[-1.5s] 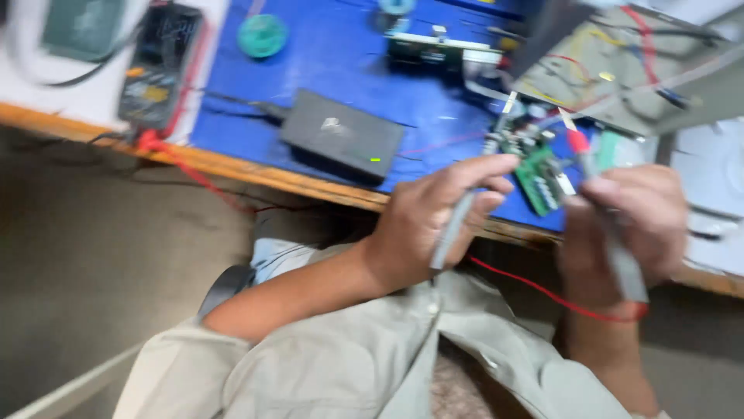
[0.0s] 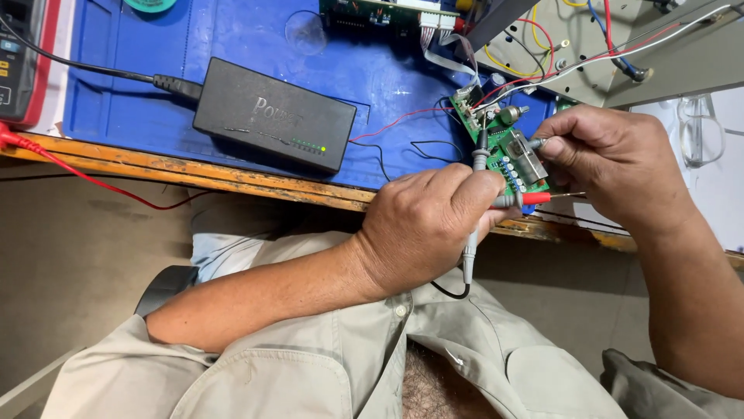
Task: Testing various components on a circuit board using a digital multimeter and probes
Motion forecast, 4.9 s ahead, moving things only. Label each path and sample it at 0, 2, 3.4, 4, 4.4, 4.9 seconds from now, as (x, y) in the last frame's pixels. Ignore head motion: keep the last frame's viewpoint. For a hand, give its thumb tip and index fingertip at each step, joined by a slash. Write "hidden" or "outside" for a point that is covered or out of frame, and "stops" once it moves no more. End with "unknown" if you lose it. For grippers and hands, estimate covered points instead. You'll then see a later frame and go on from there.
grey multimeter probe with red tip and red lead: (494, 203) hidden (609, 153) (594, 157) (584, 158) (579, 153)
grey multimeter probe with black lead: (474, 209) (505, 242) (455, 136) stops
green circuit board with knobs and capacitors: (501, 145) (503, 118) stops
left hand: (500, 211)/(486, 194) (511, 235)/(529, 131) (492, 131)/(491, 99) (485, 129)/(481, 106) stops
right hand: (540, 145)/(539, 149) (471, 110)/(480, 78) (569, 134)/(566, 120) (553, 137)/(553, 123) (544, 136)/(543, 124) (538, 132)/(536, 122)

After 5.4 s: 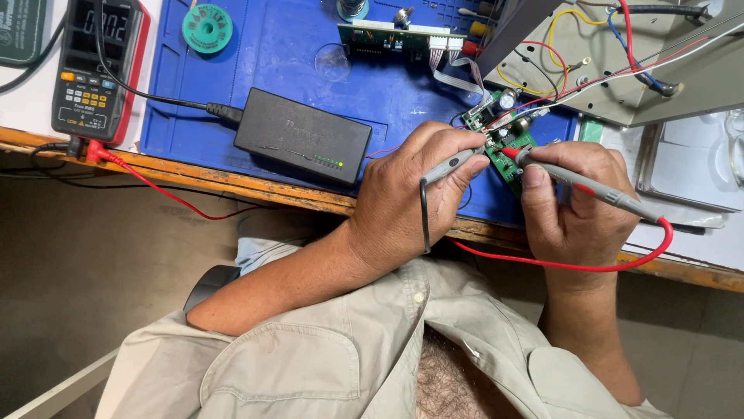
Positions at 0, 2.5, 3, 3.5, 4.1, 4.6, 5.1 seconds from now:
grey multimeter probe with red tip and red lead: (580, 184) hidden (630, 196) (617, 191) (597, 182) stops
grey multimeter probe with black lead: (451, 164) (486, 146) (434, 183) (441, 192) (434, 190) (429, 187) (426, 186)
left hand: (483, 162)/(482, 140) (489, 150)/(492, 123) (466, 169)/(479, 135) (481, 185)/(488, 159) (475, 179)/(482, 153) (468, 177)/(477, 149) (465, 175)/(475, 147)

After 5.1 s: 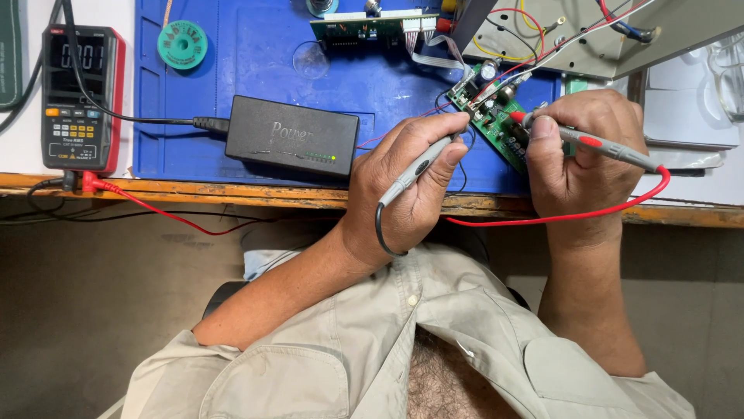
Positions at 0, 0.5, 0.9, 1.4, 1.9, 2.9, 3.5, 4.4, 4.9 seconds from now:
grey multimeter probe with red tip and red lead: (585, 140) (585, 139) (586, 139) (600, 149) (562, 136) (542, 125) (543, 122) hidden hidden
grey multimeter probe with black lead: (420, 168) (414, 169) (418, 160) (426, 150) (434, 134) (434, 134) (436, 134) (466, 119) (469, 111)
left hand: (456, 150)/(462, 122) (451, 151)/(455, 119) (449, 142)/(451, 112) (451, 136)/(451, 110) (456, 130)/(453, 102) (456, 131)/(454, 104) (459, 130)/(453, 106) (464, 137)/(472, 114) (470, 135)/(473, 110)
right hand: (550, 116)/(545, 123) (551, 115)/(544, 122) (550, 116)/(544, 121) (559, 121)/(555, 120) (521, 111)/(515, 113) (504, 104)/(502, 111) (502, 101)/(500, 110) unknown

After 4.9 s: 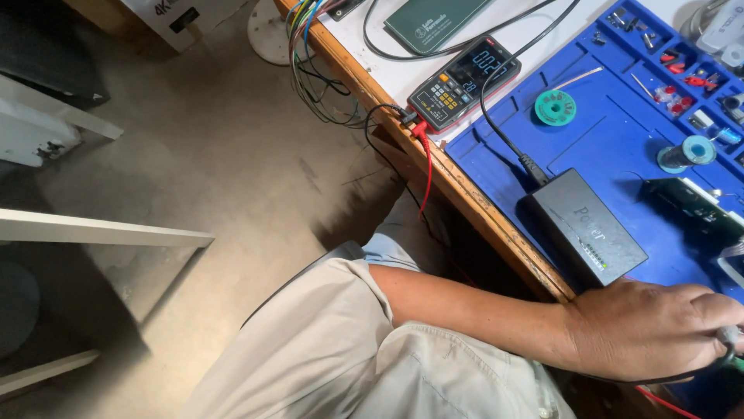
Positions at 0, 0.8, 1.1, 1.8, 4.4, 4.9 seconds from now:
grey multimeter probe with black lead: (730, 336) (700, 330) (707, 336) (707, 333) (735, 340) (740, 339)
left hand: (718, 354)/(729, 337) (740, 348)/outside outside outside (732, 349)/outside (739, 349)/outside

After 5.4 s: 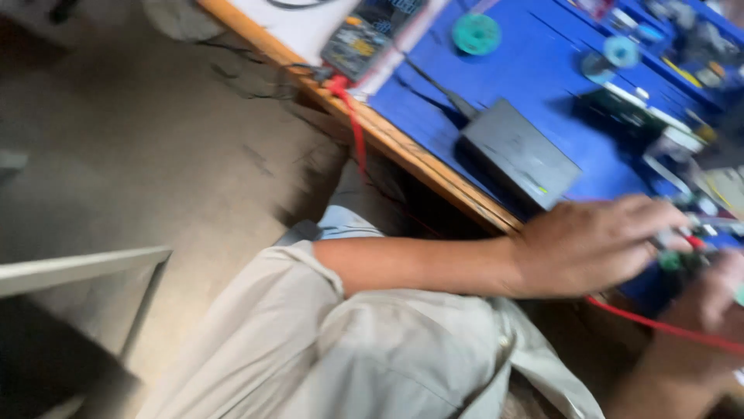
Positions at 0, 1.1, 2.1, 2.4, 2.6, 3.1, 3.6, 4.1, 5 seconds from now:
grey multimeter probe with red tip and red lead: (715, 249) outside (718, 256) (708, 247) outside outside outside outside (697, 252)
grey multimeter probe with black lead: (667, 239) (649, 235) (670, 235) (663, 236) (641, 234) (646, 234) (645, 235) (649, 235) (693, 235)
left hand: (655, 253)/(688, 225) (679, 250)/(689, 230) (660, 251)/(690, 226) (653, 254)/(687, 230) (674, 249)/(680, 230) (677, 249)/(682, 228) (678, 248)/(678, 227) (681, 248)/(678, 229) (697, 248)/(680, 225)
right hand: (724, 255)/(734, 253) (742, 260)/(725, 264) unknown

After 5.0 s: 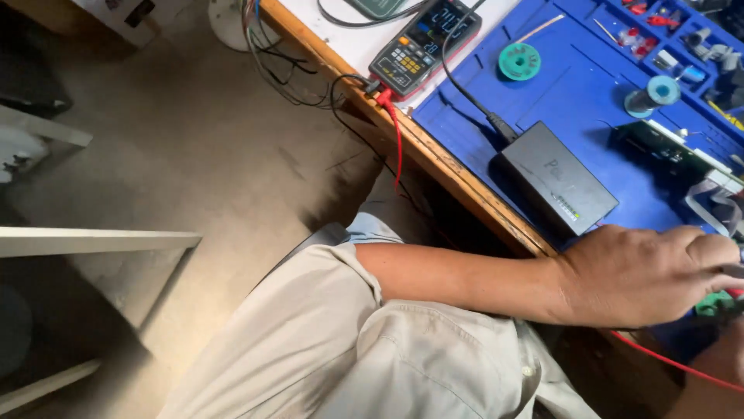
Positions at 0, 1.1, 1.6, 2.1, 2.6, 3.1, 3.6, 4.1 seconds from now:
grey multimeter probe with red tip and red lead: (737, 292) hidden hidden hidden outside outside outside outside
grey multimeter probe with black lead: (732, 271) hidden hidden hidden (711, 264) (707, 267) (698, 285) (686, 293)
left hand: (736, 284)/(719, 260) (726, 260)/(722, 264) (698, 249)/(692, 273) (737, 276)/(729, 251) (742, 280)/(742, 259) (743, 284)/outside (729, 298)/outside (724, 306)/(741, 277)

